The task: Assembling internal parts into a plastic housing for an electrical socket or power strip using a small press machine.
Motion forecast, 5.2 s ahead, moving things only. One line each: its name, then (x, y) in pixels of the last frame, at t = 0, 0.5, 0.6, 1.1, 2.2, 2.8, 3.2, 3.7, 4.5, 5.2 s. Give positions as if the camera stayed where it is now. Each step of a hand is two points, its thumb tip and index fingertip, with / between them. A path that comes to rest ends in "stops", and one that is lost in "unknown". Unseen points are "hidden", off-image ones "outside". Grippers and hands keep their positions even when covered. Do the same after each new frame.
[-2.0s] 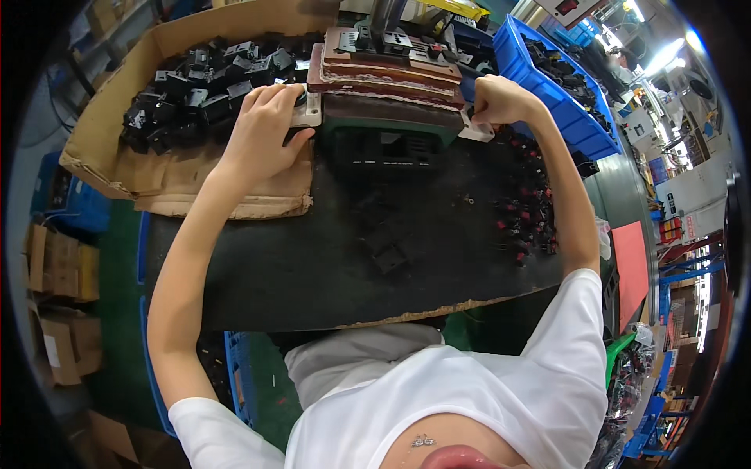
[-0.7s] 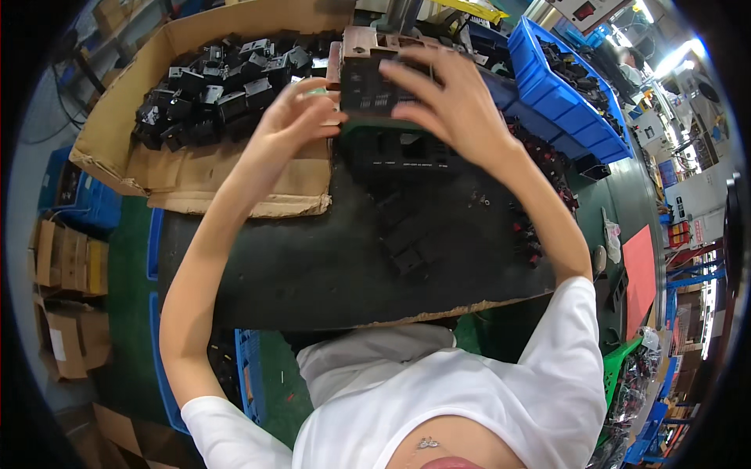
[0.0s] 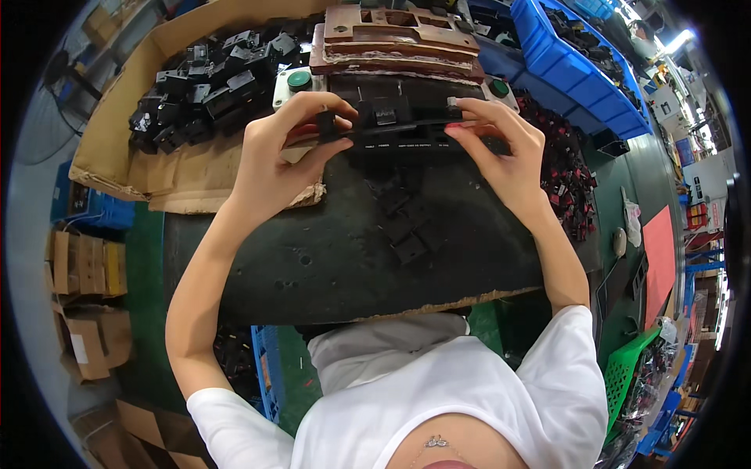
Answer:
black socket faceplate: (393, 124) (394, 131) (391, 134) (382, 89) hidden hidden hidden hidden hidden hidden
black socket faceplate: (405, 143) (405, 143) (405, 143) (405, 143) (405, 143) (397, 131) (403, 81) (409, 26) stops
large black socket module: hidden hidden hidden hidden (231, 90) (206, 87) (210, 74) (215, 61) (394, 14) hidden
left hand: (342, 141)/(345, 109) (334, 143)/(343, 106) (335, 135)/(333, 84) (275, 82)/(336, 101) (228, 110)/(224, 73) (225, 95)/(212, 59) (228, 78)/(208, 49) (228, 72)/(213, 42) (395, 13)/outside (409, 24)/(412, 7)
right hand: (454, 129)/(458, 101) (449, 136)/(455, 103) (452, 134)/(456, 92) (470, 108)/(445, 93) (422, 225)/(410, 202) (436, 132)/(429, 118) (420, 17)/(415, 2) (495, 54)/(489, 42) (555, 141)/(552, 132) (531, 146)/(531, 139)

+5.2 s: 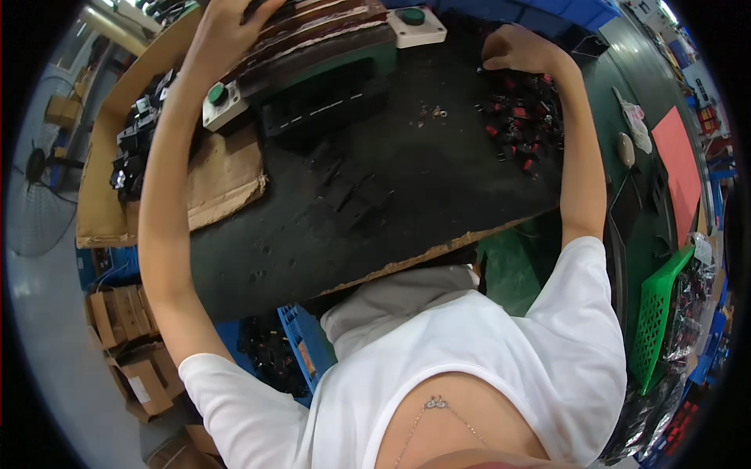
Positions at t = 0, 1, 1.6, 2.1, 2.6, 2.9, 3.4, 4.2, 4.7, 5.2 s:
red rocker switch: (487, 64) (451, 16) outside outside outside outside hidden hidden hidden hidden
small black socket insert: hidden hidden (340, 159) (245, 9) (259, 7) (256, 6) (264, 5) hidden hidden hidden
left hand: outside (368, 213)/(373, 189) (341, 183)/(328, 138) (238, 9)/(232, 3) (256, 2)/outside (249, 5)/outside (257, 9)/(247, 4) (219, 86)/(213, 89) (220, 79)/(213, 84) (218, 76)/(212, 80)
right hand: (490, 64)/(490, 57) (455, 23)/(440, 4) outside outside outside outside outside (419, 18)/(428, 16) stops

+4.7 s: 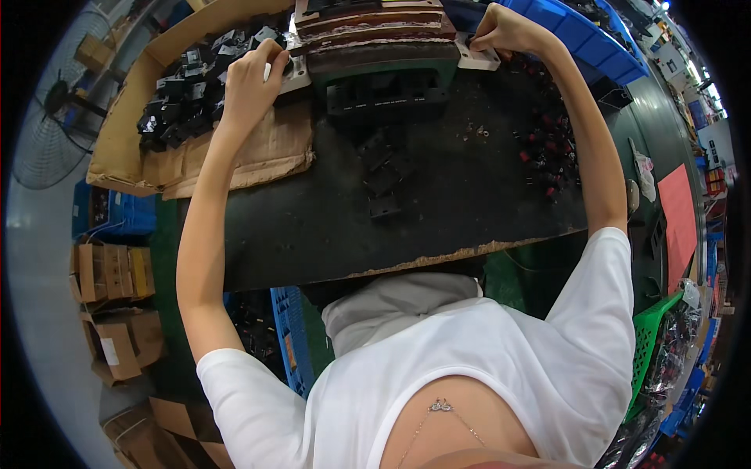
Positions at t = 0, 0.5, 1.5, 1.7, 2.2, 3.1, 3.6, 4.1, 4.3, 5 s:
black socket faceplate: outside outside outside outside (339, 100) (367, 107) (366, 108) (347, 87) (343, 90) (332, 107)
large black socket module: hidden hidden hidden hidden (355, 91) (357, 93) (357, 93) (354, 82) (350, 84) (339, 103)
red rocker switch: hidden hidden hidden hidden hidden (424, 82) (423, 82) (415, 75) (411, 79) (399, 99)
small black socket insert: hidden hidden hidden hidden hidden (307, 113) (306, 114) (307, 87) (302, 86) (288, 104)
left hand: (286, 51)/(277, 54) (284, 48)/(275, 51) (280, 82)/(279, 70) (290, 86)/(287, 72) (333, 117)/(336, 94) (326, 130)/(327, 96) (325, 130)/(328, 95) (290, 114)/(315, 91) (297, 123)/(317, 92) (337, 137)/(321, 107)
right hand: (475, 47)/(478, 46) (477, 45)/(482, 48) outside outside (387, 100)/(362, 45) (414, 98)/(411, 63) (412, 99)/(408, 64) (431, 68)/(409, 80) (431, 70)/(411, 87) (413, 92)/(388, 97)

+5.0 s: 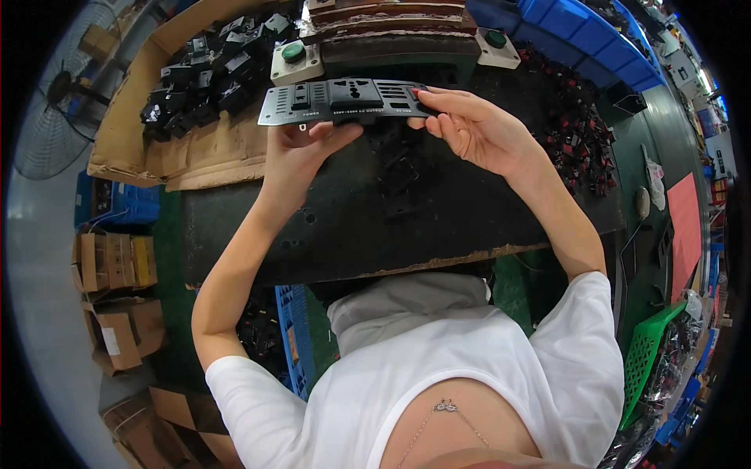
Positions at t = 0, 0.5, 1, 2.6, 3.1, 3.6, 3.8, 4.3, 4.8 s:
black socket faceplate: (349, 100) (344, 100) (341, 103) (374, 112) (338, 114) (265, 126) (211, 157) (195, 200) hidden
large black socket module: (354, 95) (351, 97) (348, 98) (392, 122) (348, 106) (271, 113) (215, 145) (186, 202) hidden
red rocker switch: (418, 94) (414, 98) (416, 102) (424, 170) (413, 110) (366, 66) (315, 73) (240, 120) hidden
small black socket insert: (300, 95) (297, 94) (294, 94) (369, 89) (290, 106) (196, 154) (150, 204) (160, 254) hidden
left hand: (351, 131)/(335, 99) (346, 134)/(323, 94) (344, 136)/(335, 102) (387, 173)/(384, 116) (335, 146)/(339, 124) (241, 140)/(227, 80) (189, 179)/(179, 105) (143, 236)/(140, 192) (167, 193)/(155, 167)
right hand: (433, 87)/(406, 91) (430, 93)/(406, 97) (419, 101)/(398, 104) (397, 158)/(369, 100) (431, 79)/(399, 69) (426, 90)/(423, 72) (419, 111)/(415, 87) (425, 105)/(419, 87) (426, 104)/(418, 88)

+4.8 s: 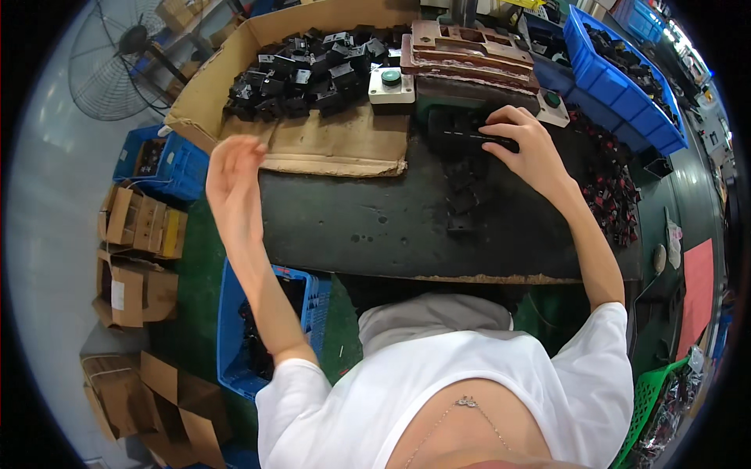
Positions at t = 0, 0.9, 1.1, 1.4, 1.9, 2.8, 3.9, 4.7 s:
black socket faceplate: (472, 132) (461, 37) (464, 36) (477, 38) stops
large black socket module: hidden (289, 76) (287, 74) (305, 61) (438, 23) (474, 30) hidden hidden
left hand: (254, 162)/(246, 136) (287, 76)/(280, 64) (271, 74)/(273, 60) (292, 68)/(292, 52) (434, 35)/(439, 12) (463, 29)/(472, 14) (466, 30)/(462, 14) (496, 205)/(483, 177)
right hand: (491, 146)/(487, 131) (483, 43)/(483, 35) (511, 41)/(509, 30) (582, 91)/(581, 83) (592, 122)/(590, 117) (598, 123)/(596, 117) (599, 144)/(593, 129) (585, 141)/(580, 124)

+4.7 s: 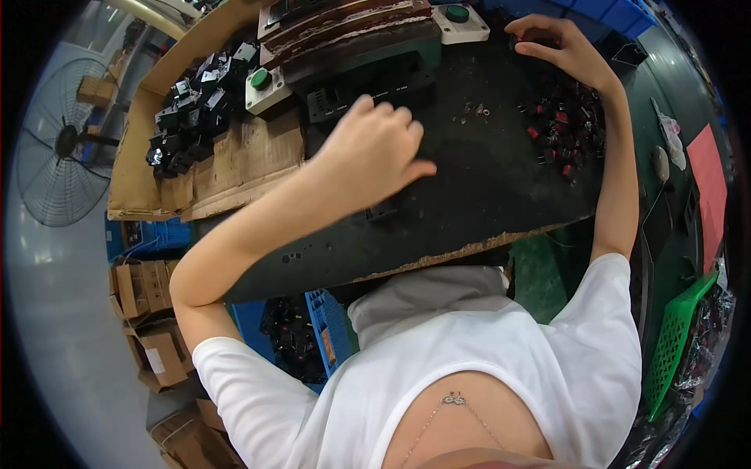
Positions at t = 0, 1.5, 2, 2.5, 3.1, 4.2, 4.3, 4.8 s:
red rocker switch: (518, 39) outside outside outside stops
left hand: (424, 165)/(399, 139) (298, 3)/outside (294, 2)/outside (221, 20)/outside (270, 86)/(257, 77) stops
right hand: (520, 47)/(509, 29) outside outside outside outside (459, 15)/(469, 14) stops

